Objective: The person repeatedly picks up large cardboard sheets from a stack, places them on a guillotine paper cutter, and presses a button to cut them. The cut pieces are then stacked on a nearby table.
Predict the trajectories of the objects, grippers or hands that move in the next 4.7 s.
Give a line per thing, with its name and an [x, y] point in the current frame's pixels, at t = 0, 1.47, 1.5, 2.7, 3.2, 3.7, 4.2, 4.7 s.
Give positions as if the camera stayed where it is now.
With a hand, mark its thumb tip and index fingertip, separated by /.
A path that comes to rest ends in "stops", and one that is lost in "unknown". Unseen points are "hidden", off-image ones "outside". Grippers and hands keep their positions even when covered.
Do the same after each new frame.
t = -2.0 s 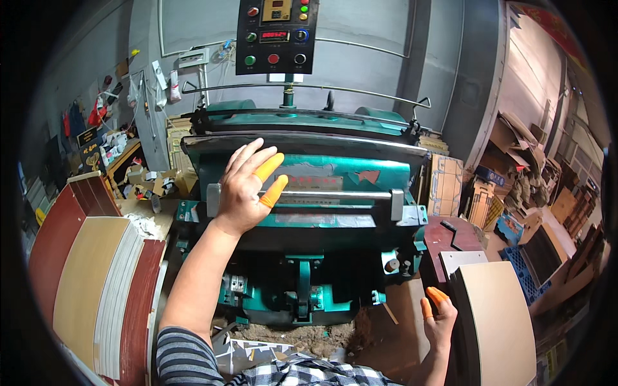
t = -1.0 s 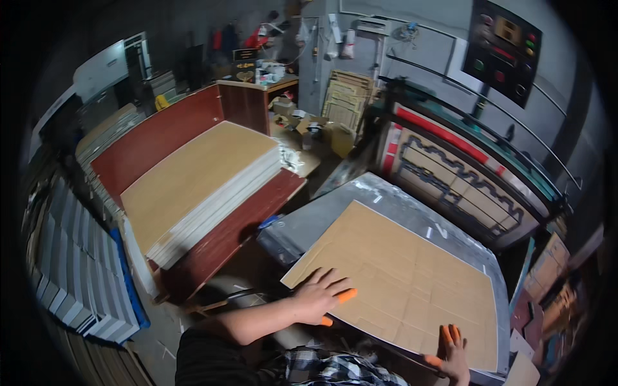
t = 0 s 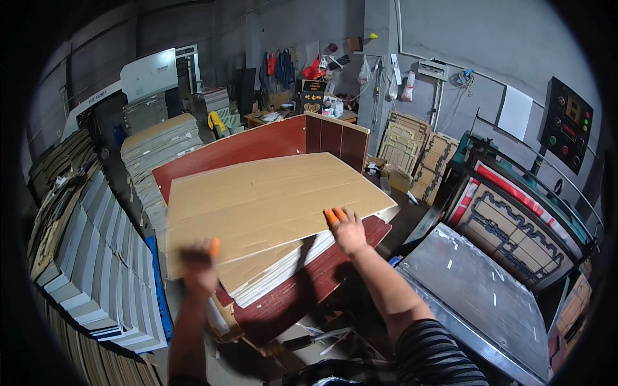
large brown cardboard sheet: [270, 203] [287, 213] stops
left hand: [215, 258]/[214, 245] [497, 290]/[504, 278] [500, 291]/[507, 279] [470, 310]/[464, 292] [476, 314]/[473, 294] [478, 328]/[476, 310] [479, 329]/[480, 311] [524, 233]/[520, 223]

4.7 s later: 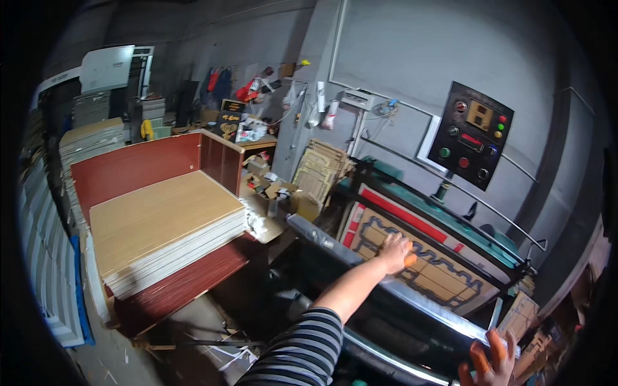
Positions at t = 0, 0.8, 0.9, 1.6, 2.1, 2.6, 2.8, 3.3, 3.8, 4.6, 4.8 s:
large brown cardboard sheet: hidden hidden hidden [373, 313] [379, 333] [349, 342] [350, 351] [222, 228] [136, 207] [168, 219] [168, 219]
left hand: [408, 263]/[404, 251] [390, 358]/[393, 351] [390, 351]/[400, 341] outside/[426, 356] [345, 339]/[349, 313] [266, 352]/[288, 334] [263, 335]/[290, 326] [153, 190]/[175, 187] [108, 258]/[111, 251] [195, 263]/[196, 246] [279, 297]/[288, 286]
right hand: [471, 361]/[478, 341] outside/[428, 379] outside/[422, 384] [393, 383]/[399, 373] [374, 380]/[388, 370] outside/[389, 385] outside [318, 321]/[309, 295] [181, 253]/[178, 238] outside unknown

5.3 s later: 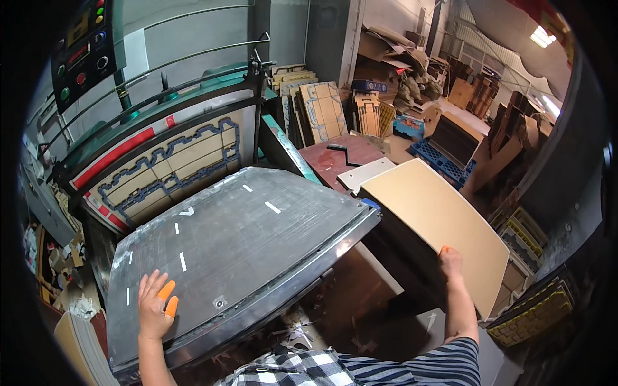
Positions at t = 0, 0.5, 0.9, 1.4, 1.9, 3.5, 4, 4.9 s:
large brown cardboard sheet: [444, 222] [203, 193] [174, 274] [168, 277] [170, 254] [157, 264] hidden hidden
left hand: [173, 299]/[170, 285] [144, 307]/[116, 290] [155, 329]/[128, 306] [169, 324]/[160, 308] [164, 301]/[150, 291] [209, 285]/[196, 270] [133, 188]/[121, 176] [194, 283]/[184, 276]
right hand: [440, 252]/[444, 250] [393, 221]/[390, 208] [249, 283]/[236, 273] [237, 303]/[239, 275] [215, 288]/[221, 263] [150, 54]/[139, 33] [203, 205]/[154, 175] [258, 277]/[254, 261]

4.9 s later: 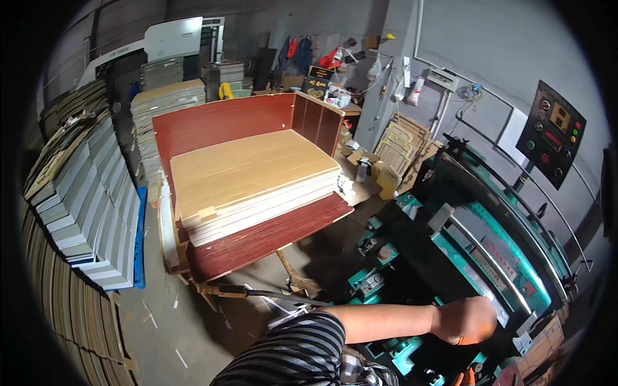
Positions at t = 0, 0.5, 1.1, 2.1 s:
large brown cardboard sheet: hidden hidden [432, 316] [240, 125]
left hand: [475, 341]/[483, 335] [499, 322]/[506, 303] [375, 339]/[389, 314] [197, 125]/[210, 117]
right hand: [464, 376]/[473, 370] outside outside/[462, 380] [346, 185]/[338, 162]

